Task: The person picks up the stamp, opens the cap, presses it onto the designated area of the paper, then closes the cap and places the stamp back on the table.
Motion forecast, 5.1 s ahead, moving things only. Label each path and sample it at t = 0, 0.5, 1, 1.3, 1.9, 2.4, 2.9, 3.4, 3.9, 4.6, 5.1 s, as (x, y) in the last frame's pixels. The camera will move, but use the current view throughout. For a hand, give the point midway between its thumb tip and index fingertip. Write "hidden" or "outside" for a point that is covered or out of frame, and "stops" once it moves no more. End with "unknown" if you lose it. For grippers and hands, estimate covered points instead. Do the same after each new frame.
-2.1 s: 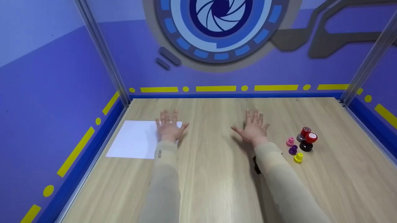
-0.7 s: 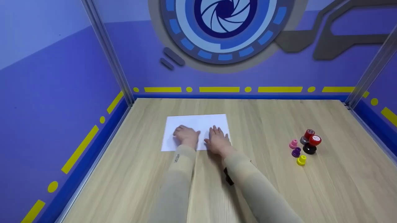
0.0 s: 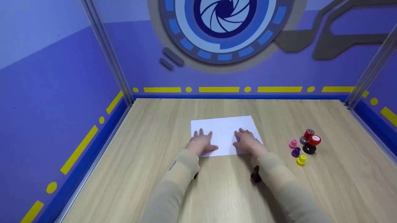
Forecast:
white sheet of paper: (225, 136) (231, 145) (232, 148) stops
red stamp with black base: (312, 144) (312, 144) (312, 144) (312, 144) (312, 144) (312, 144) (306, 126) (253, 125) (246, 128) (254, 124) (236, 127)
black stamp cap: hidden hidden hidden hidden hidden hidden hidden hidden (235, 131) (224, 126) (205, 124)
left hand: (216, 141) (220, 150) unknown
right hand: (236, 139) (242, 152) (243, 155) (271, 130) (319, 136) (315, 140) (311, 123) (262, 122) (254, 126) (263, 124) (242, 124)

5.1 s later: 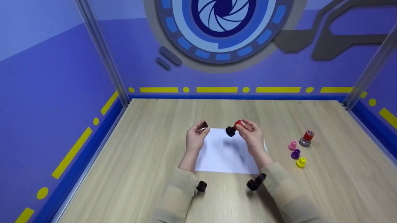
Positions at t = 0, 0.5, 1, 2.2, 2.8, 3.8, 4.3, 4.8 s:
red stamp with black base: (235, 128) (224, 132) (224, 133) (224, 133) (224, 133) (241, 124) (230, 131) (229, 133)
black stamp cap: (203, 126) (200, 127) (199, 126) (199, 127) (199, 127) (207, 127) (220, 132) (219, 133)
left hand: (209, 127) (204, 128) (203, 128) (203, 128) (203, 128) (213, 128) (223, 134) (223, 135)
right hand: (241, 125) (225, 130) (224, 132) (224, 133) (224, 132) (250, 123) (238, 131) (236, 133)

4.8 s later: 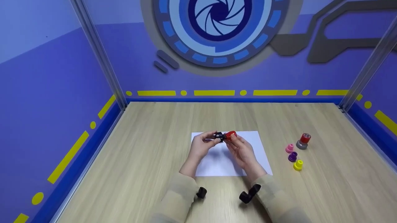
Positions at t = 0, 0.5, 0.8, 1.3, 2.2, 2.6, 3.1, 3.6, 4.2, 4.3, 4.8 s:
red stamp with black base: (226, 136) (234, 132) (250, 125) (275, 128) stops
black stamp cap: (216, 136) (225, 133) hidden hidden hidden hidden hidden hidden hidden hidden hidden
red stamp with gray base: (304, 141) (304, 141) (304, 141) (304, 141) (304, 141) (303, 141) (305, 129) (264, 122) (230, 134) stops
left hand: (220, 138) (219, 140) (213, 153) (213, 157) unknown
right hand: (233, 136) (242, 132) (258, 124) (277, 125) (307, 128) (304, 134) (307, 126) (269, 119) (238, 132) stops

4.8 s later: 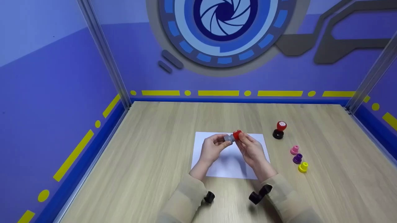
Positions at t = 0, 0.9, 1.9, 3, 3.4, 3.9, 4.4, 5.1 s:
red stamp with gray base: (233, 137) (246, 130) (246, 138) (246, 139) (246, 139) (246, 138) (252, 128) (237, 137)
gray stamp cap: (225, 139) (220, 135) (212, 133) (213, 134) (213, 134) (213, 134) (219, 135) (226, 139)
left hand: (232, 141) (226, 139) (217, 135) (217, 136) (217, 136) (218, 136) (224, 137) (231, 141)
right hand: (242, 134) (252, 129) (246, 136) (247, 139) (247, 138) (247, 137) (259, 126) (243, 136)

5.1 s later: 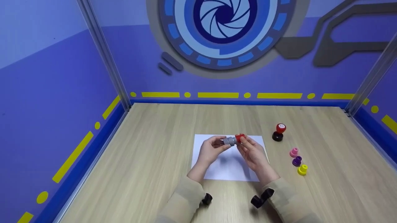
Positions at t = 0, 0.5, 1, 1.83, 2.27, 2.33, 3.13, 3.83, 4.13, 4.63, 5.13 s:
red stamp with gray base: (236, 139) (235, 141) (271, 130) (282, 142) stops
small pink stamp: (294, 152) (294, 152) (294, 152) (294, 152) (294, 152) (294, 152) (298, 145) (245, 136) (233, 141) (237, 138) (225, 151)
pink stamp cap: hidden hidden hidden hidden hidden hidden hidden hidden (230, 143) (228, 141) (213, 134)
left hand: (231, 144) (231, 143) (215, 152) unknown
right hand: (243, 138) (242, 139) (275, 127) (283, 139) (297, 137) (299, 140) (298, 142) (248, 134) (237, 139) (240, 138) (226, 152)

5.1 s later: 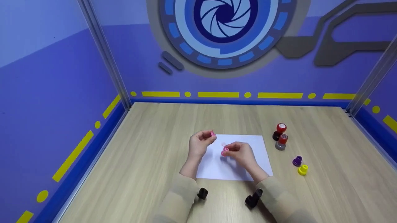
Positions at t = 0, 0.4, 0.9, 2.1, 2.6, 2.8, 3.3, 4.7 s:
small pink stamp: (225, 151) (222, 155) (222, 156) (238, 133) (235, 141) (233, 142) (233, 143) (284, 153)
pink stamp cap: (213, 134) (211, 133) (210, 133) (213, 133) (228, 142) (229, 142) (229, 143) hidden
left hand: (216, 136) (215, 136) (213, 135) (218, 136) (231, 145) stops
right hand: (226, 152) (223, 156) (222, 158) (241, 135) (239, 141) (237, 142) (237, 143) (282, 154)

